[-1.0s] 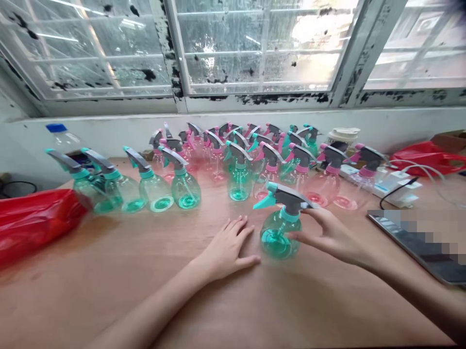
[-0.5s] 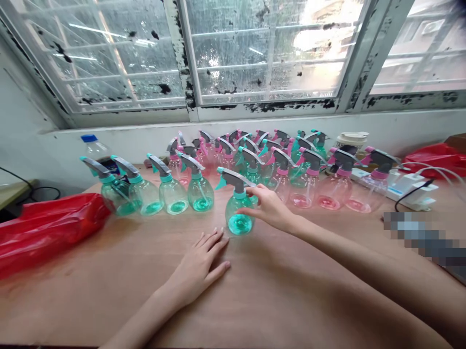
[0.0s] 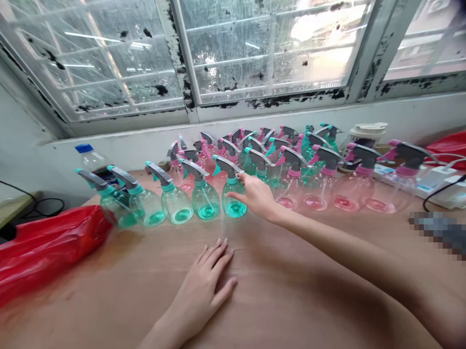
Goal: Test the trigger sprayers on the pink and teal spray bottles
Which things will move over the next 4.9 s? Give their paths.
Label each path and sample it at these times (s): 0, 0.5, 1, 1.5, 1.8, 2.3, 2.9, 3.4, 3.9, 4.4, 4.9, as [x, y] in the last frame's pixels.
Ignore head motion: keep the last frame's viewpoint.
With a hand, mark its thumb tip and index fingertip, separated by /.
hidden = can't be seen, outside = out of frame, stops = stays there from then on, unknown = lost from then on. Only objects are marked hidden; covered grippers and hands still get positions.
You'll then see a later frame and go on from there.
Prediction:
teal spray bottle with grey trigger head: [258, 174] [258, 174] [259, 180] [259, 183] [267, 200] [331, 243] [343, 229] [344, 223] [333, 217] stops
left hand: [232, 277]/[236, 253] [232, 277]/[236, 251] [233, 275]/[236, 249] [235, 272]/[235, 250] [243, 256]/[238, 232] [331, 278]/[311, 230] [289, 257]/[279, 224] [285, 247]/[278, 225] stops
right hand: [229, 193]/[235, 178] [232, 192]/[238, 173] [262, 181]/[269, 167] [254, 184]/[261, 173] [262, 203]/[269, 189] [328, 250]/[318, 220] [320, 210]/[310, 203] [323, 209]/[323, 218] [314, 209]/[302, 194] [314, 209]/[301, 195] [314, 207]/[308, 205]

